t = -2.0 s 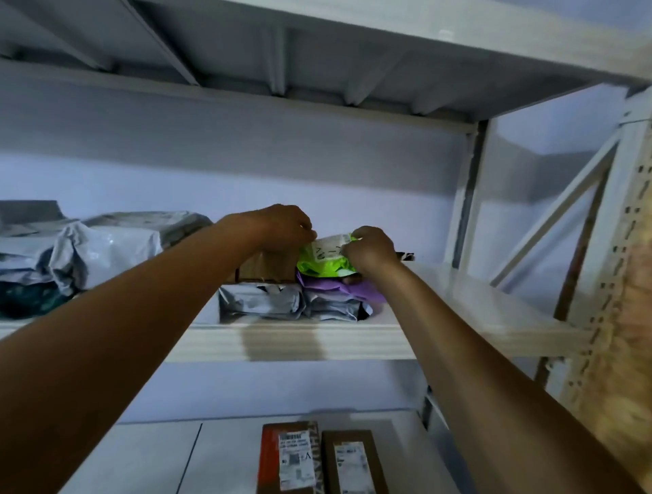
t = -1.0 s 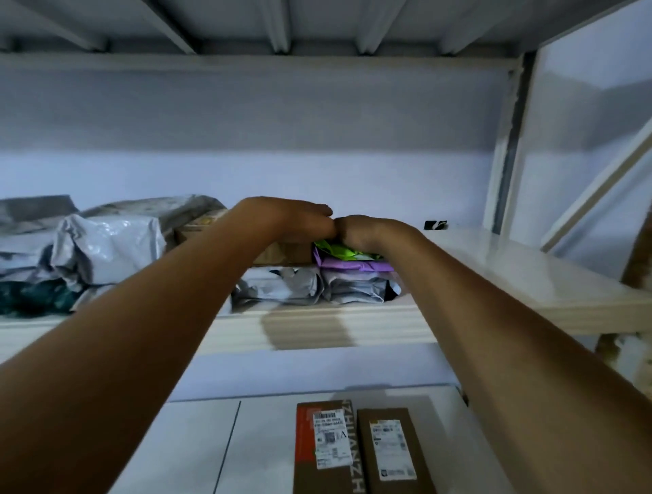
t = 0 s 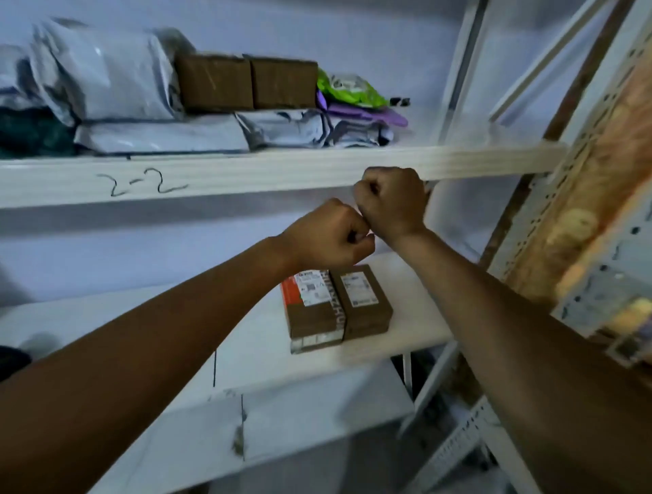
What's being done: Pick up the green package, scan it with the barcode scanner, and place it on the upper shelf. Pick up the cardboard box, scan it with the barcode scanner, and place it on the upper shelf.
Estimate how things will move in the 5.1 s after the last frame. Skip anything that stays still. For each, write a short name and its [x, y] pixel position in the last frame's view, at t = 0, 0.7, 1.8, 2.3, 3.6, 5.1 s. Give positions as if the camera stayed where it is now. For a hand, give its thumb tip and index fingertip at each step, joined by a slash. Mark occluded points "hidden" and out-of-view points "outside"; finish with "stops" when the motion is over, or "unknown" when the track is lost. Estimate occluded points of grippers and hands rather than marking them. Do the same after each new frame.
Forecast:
cardboard box with orange patch: [312, 308] [310, 301] [85, 337] [81, 335] outside [2, 368]
black corded barcode scanner: [10, 362] [10, 362] [10, 362] outside outside outside
left hand: [363, 237]/[340, 247] [314, 308]/[301, 314] [49, 371]/[48, 380] [2, 385]/outside outside outside
right hand: [361, 184]/[375, 204] [333, 306]/[329, 305] [81, 357]/[105, 337] [70, 347]/[97, 336] outside outside

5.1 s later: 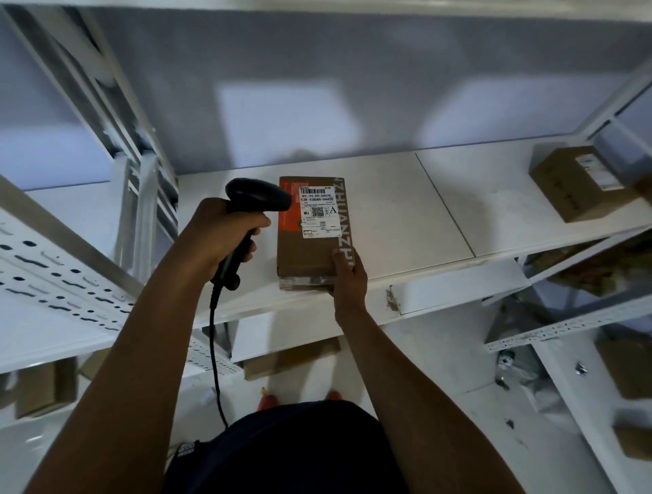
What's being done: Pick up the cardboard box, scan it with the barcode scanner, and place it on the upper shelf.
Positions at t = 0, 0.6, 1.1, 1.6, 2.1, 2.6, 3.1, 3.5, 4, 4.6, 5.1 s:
black corded barcode scanner: [244, 219] [268, 224] [276, 226] [281, 222] [278, 226] [283, 229] [279, 231] [280, 228] [284, 226] [284, 223] [256, 223]
left hand: [266, 219]/[261, 224] [282, 227]/[277, 232] [288, 229]/[284, 231] [289, 229]/[284, 236] [285, 234]/[283, 239] [289, 236]/[287, 243] [288, 237]/[283, 248] [294, 234]/[286, 246] [291, 237]/[290, 243] [296, 229]/[295, 237] [270, 230]/[268, 236]
right hand: [333, 247]/[333, 241] [335, 250]/[335, 243] [335, 249]/[335, 243] [336, 251]/[337, 248] [333, 252]/[334, 248] [334, 253]/[335, 247] [337, 253]/[337, 247] [337, 253]/[337, 247] [335, 254]/[329, 253] [333, 265]/[334, 253] [331, 252]/[328, 249]

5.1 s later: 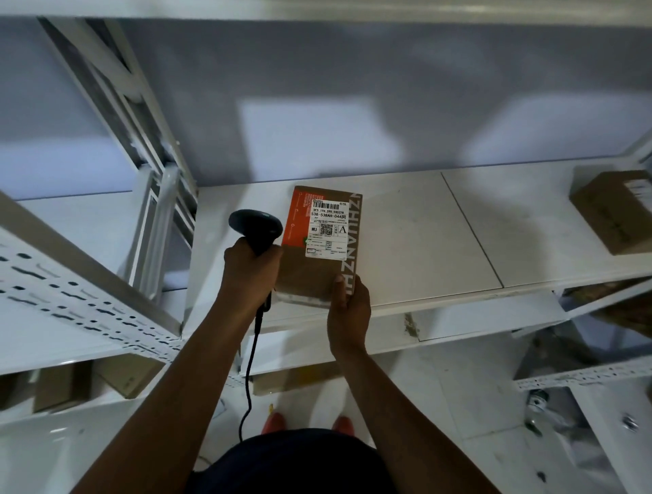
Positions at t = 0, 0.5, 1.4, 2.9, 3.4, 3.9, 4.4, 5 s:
cardboard box with orange patch: [319, 244] [317, 246] [314, 243] outside outside outside outside outside
black corded barcode scanner: [257, 242] [241, 269] [250, 263] [262, 277] stops
left hand: [276, 249]/[274, 255] [269, 273]/[244, 274] [262, 268]/[231, 247] outside outside outside outside outside
right hand: [341, 274]/[338, 270] [341, 268]/[337, 267] [338, 270]/[342, 266] outside outside outside outside outside

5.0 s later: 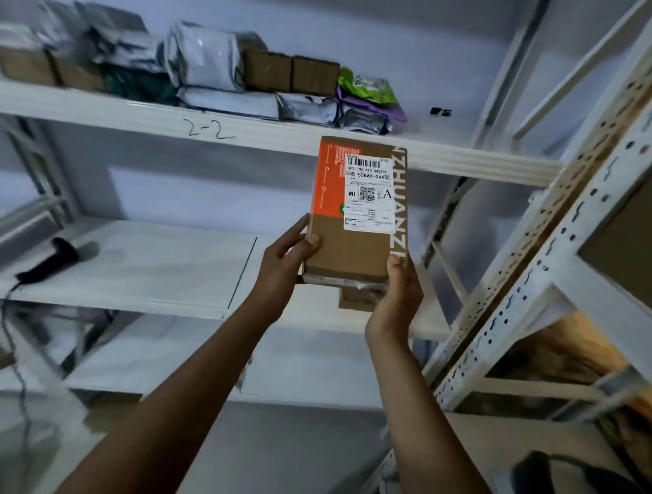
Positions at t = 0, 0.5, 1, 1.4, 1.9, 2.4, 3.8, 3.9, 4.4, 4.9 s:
green plastic package: [366, 88] [366, 88] [373, 90] [378, 93] [385, 96] [383, 66] [354, 75] [339, 74] [351, 76] [338, 70]
cardboard box with orange patch: [356, 211] [328, 129] [333, 107] [393, 53] [452, 67] [441, 89] [420, 105] stops
purple plastic mailer: [373, 107] [373, 107] [373, 107] [377, 99] [382, 89] [388, 79] [369, 111] [371, 109] [378, 110] [381, 103]
left hand: [317, 231]/[311, 213] [267, 137]/[265, 119] [272, 109]/[269, 89] [332, 17]/[357, 35] [391, 119]/[382, 90] [373, 80]/[367, 81] [382, 86]/[373, 91] [385, 76]/[373, 92] [378, 81]/[367, 84] [387, 64]/[367, 70]
right hand: [393, 255]/[388, 244] [361, 164]/[357, 157] [366, 136]/[360, 129] [427, 67]/[412, 72] [490, 63]/[469, 73] [491, 54]/[467, 72] [464, 63]/[445, 74] [464, 63]/[444, 75] [469, 61]/[446, 85] [479, 63]/[460, 83]

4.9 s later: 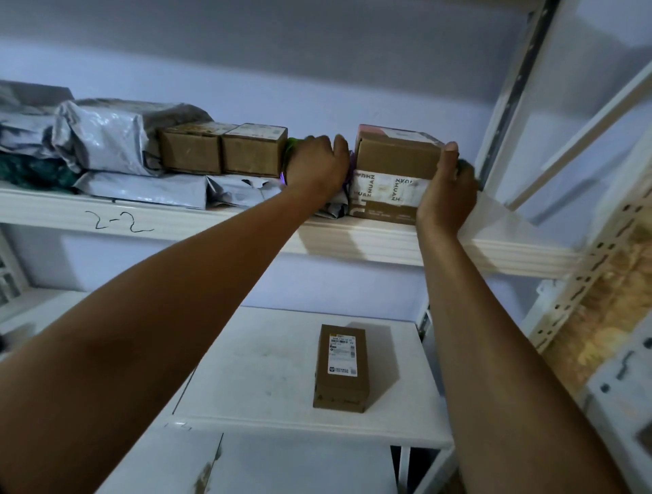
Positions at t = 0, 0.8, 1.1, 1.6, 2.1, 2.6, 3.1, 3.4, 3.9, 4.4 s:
cardboard box with orange patch: [397, 173] [404, 203] hidden hidden hidden hidden hidden hidden hidden hidden
plain brown cardboard box with white label: [341, 368] [342, 365] [341, 365] [335, 351] [227, 321] [70, 333] [59, 333] [64, 330] [31, 319] [27, 326]
left hand: [344, 144]/[326, 146] [336, 338]/[324, 339] [336, 361]/[319, 371] [331, 356]/[320, 359] [197, 340]/[194, 336] outside outside outside outside outside
right hand: [458, 143]/[438, 161] [372, 331]/[372, 327] [354, 367]/[362, 377] [346, 354]/[358, 364] [222, 331]/[240, 334] [27, 344]/[60, 342] [8, 331]/[33, 331] outside/[15, 331] outside outside

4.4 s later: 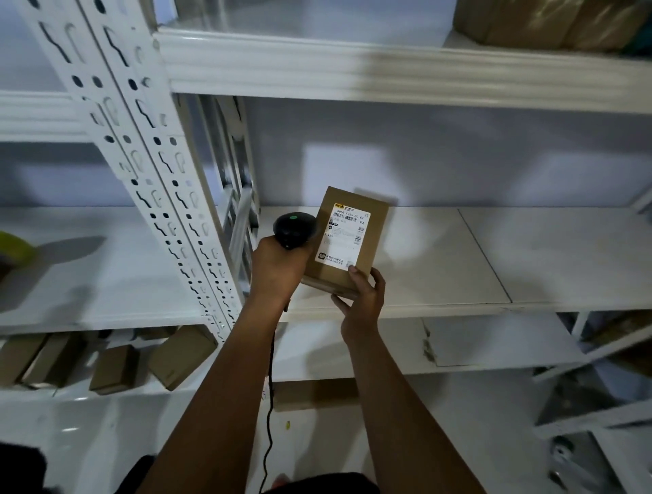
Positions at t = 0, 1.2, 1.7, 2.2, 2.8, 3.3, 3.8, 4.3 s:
plain brown cardboard box with white label: [344, 241] [349, 267] [353, 264] [355, 264] [352, 264] [354, 271] [359, 259] [366, 267]
black corded barcode scanner: [292, 239] [308, 252] [310, 252] [309, 248] [306, 248] [300, 248] [302, 249] [312, 255]
left hand: [307, 243]/[303, 250] [320, 261]/[316, 269] [322, 262]/[320, 265] [326, 255]/[323, 260] [322, 254]/[319, 261] [316, 254]/[311, 260] [320, 256]/[316, 263] [331, 261]/[327, 269]
right hand: [346, 270]/[361, 266] [353, 296]/[375, 288] [356, 291]/[378, 286] [357, 290]/[379, 285] [355, 288]/[378, 284] [355, 295]/[379, 287] [362, 292]/[387, 281] [366, 296]/[396, 285]

